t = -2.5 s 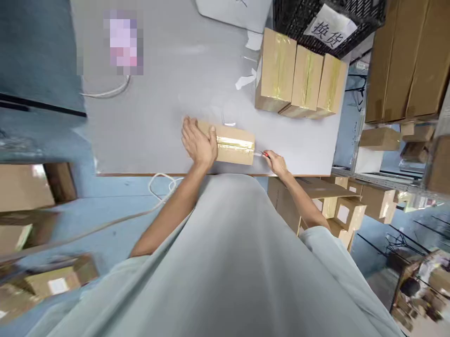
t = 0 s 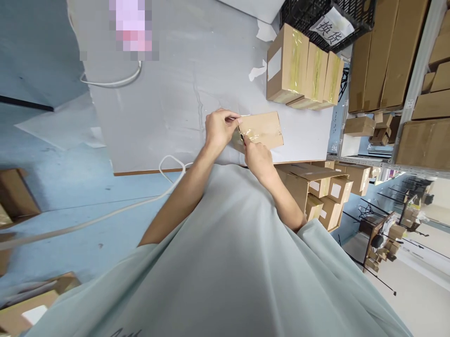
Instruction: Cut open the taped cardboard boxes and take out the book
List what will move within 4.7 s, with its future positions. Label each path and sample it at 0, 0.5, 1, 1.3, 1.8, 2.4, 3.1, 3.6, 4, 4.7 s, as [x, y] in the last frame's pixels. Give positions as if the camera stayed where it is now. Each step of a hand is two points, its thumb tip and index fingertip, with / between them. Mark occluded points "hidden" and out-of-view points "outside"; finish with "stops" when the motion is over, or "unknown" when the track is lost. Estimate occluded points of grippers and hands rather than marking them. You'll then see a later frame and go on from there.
taped cardboard box: [259, 132] [259, 132] [258, 131] [256, 130] [254, 129] [255, 131] [258, 131] [250, 132] [228, 138] [260, 137]
red and black utility knife: [244, 139] [251, 157] [286, 136] [279, 132] [277, 130] [277, 132] [282, 137] [293, 144] [266, 141] [291, 134]
left hand: [240, 121]/[241, 120] [238, 120]/[238, 118] [278, 130]/[276, 124] [276, 130]/[272, 124] [271, 129]/[271, 124] [275, 128]/[275, 122] [276, 129]/[277, 125] [266, 134]/[265, 122] [222, 142]/[217, 129] [238, 140]/[236, 127]
right hand: [247, 148]/[243, 140] [255, 162]/[248, 151] [285, 138]/[281, 128] [279, 134]/[273, 125] [279, 133]/[274, 123] [279, 136]/[277, 125] [284, 141]/[279, 134] [288, 140]/[283, 142] [257, 131]/[261, 138] [285, 132]/[282, 132]

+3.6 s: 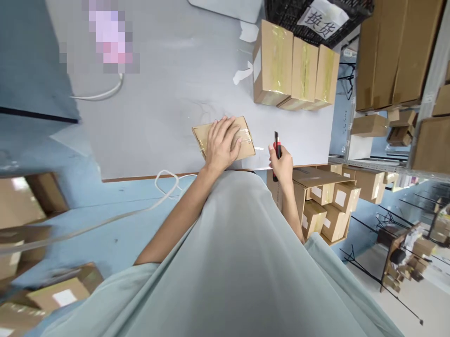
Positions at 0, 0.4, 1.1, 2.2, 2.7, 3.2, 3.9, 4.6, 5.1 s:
taped cardboard box: [224, 139] [203, 146] [241, 143] [238, 141] [241, 140] [240, 140] stops
red and black utility knife: [278, 150] [251, 146] [275, 139] [231, 145] [224, 141] [232, 141] [274, 141] [269, 138] [263, 140]
left hand: [242, 140]/[242, 126] [183, 151]/[186, 137] [217, 147]/[216, 132] [221, 151]/[220, 136] [221, 149]/[219, 134] [220, 146]/[215, 134] [221, 142]/[208, 133] [215, 145]/[210, 132] [217, 147]/[214, 131]
right hand: [270, 146]/[268, 148] [241, 136]/[246, 143] [267, 136]/[267, 136] [224, 148]/[227, 143] [227, 142]/[227, 142] [238, 144]/[235, 145] [276, 142]/[274, 142] [269, 141]/[268, 141] [265, 142]/[264, 141]

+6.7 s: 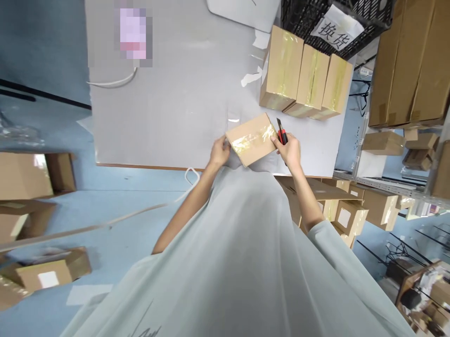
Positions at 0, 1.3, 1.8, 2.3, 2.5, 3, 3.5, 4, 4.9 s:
red and black utility knife: [282, 134] [240, 148] [240, 168] [283, 147] [280, 141] [273, 133] [275, 135] [279, 143] [281, 147]
left hand: [233, 136]/[233, 135] [228, 132]/[229, 127] [229, 132]/[230, 129] [266, 141]/[266, 127] [271, 142]/[270, 128] [273, 142]/[271, 127] [275, 142]/[271, 128] [276, 145]/[273, 132] [274, 148]/[272, 134]
right hand: [272, 133]/[276, 137] [239, 153]/[234, 151] [243, 173]/[238, 162] [282, 149]/[277, 141] [277, 142]/[274, 131] [271, 138]/[272, 129] [273, 139]/[276, 133] [276, 145]/[278, 141] [279, 149]/[276, 147]

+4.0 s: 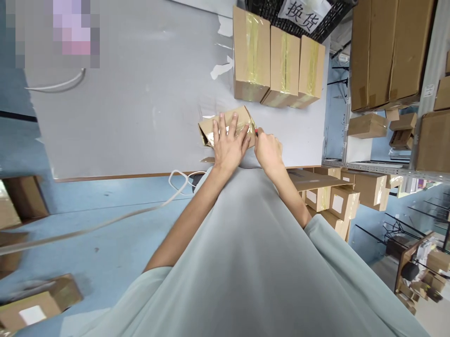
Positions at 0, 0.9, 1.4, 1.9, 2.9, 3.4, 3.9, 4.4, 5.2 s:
taped cardboard box: [227, 130] [227, 129] [228, 128] [232, 131] [220, 141] [231, 135] [231, 140] [230, 135] [231, 145]
red and black utility knife: [257, 133] [261, 137] [267, 154] [271, 151] [259, 143] [268, 139] [267, 142] [279, 139] [281, 144]
left hand: [253, 135]/[248, 122] [251, 138]/[248, 125] [251, 139]/[248, 125] [237, 138]/[215, 117] [186, 139]/[182, 125] [194, 131]/[201, 134] [203, 136]/[199, 138] [209, 136]/[200, 118] [220, 152]/[235, 134]
right hand: [253, 135]/[256, 131] [257, 139]/[255, 138] [256, 141]/[254, 142] [264, 136]/[261, 139] [253, 135]/[253, 138] [260, 131]/[262, 137] [258, 133]/[263, 140] [277, 141]/[278, 138] [239, 147]/[225, 126]

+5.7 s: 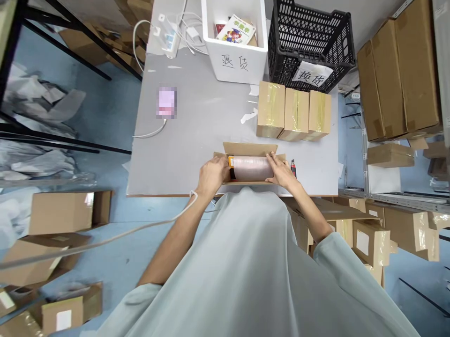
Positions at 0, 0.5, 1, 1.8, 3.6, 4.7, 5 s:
taped cardboard box: [250, 167] [252, 170] [250, 169] [255, 172] hidden [230, 181] [230, 181]
black and orange book: [243, 168] [243, 168] [243, 168] [248, 170] [162, 133] [263, 152] [281, 153]
translucent white packing wrap: [252, 168] [253, 170] [251, 171] [264, 171] hidden [240, 172] hidden
left hand: [225, 167]/[228, 164] [238, 171]/[240, 162] [241, 173]/[241, 172] [241, 176]/[245, 177] [166, 150]/[157, 146] [200, 126]/[226, 129] [246, 148]/[249, 148]
right hand: [267, 179]/[264, 154] [264, 176]/[262, 161] [265, 170]/[263, 162] [276, 167]/[273, 165] unknown

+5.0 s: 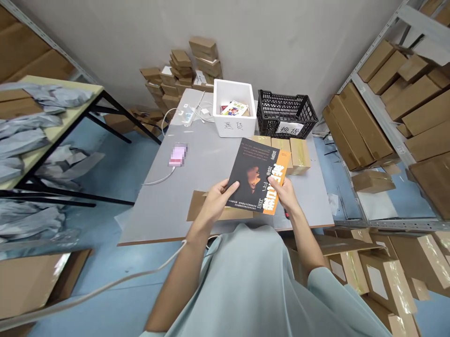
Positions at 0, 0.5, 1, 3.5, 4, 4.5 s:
black and orange book: [257, 176] [243, 179] [263, 169] [239, 183] [260, 180] [245, 168]
left hand: [239, 180]/[242, 182] [237, 185]/[248, 180] [232, 180]/[238, 180] [241, 179]/[245, 184] [258, 188]/[258, 180] [233, 168]/[232, 166]
right hand: [267, 178]/[266, 181] [260, 186]/[254, 166] [274, 170]/[271, 171] [229, 198]/[232, 184] [256, 179]/[256, 181] [257, 179]/[258, 174]

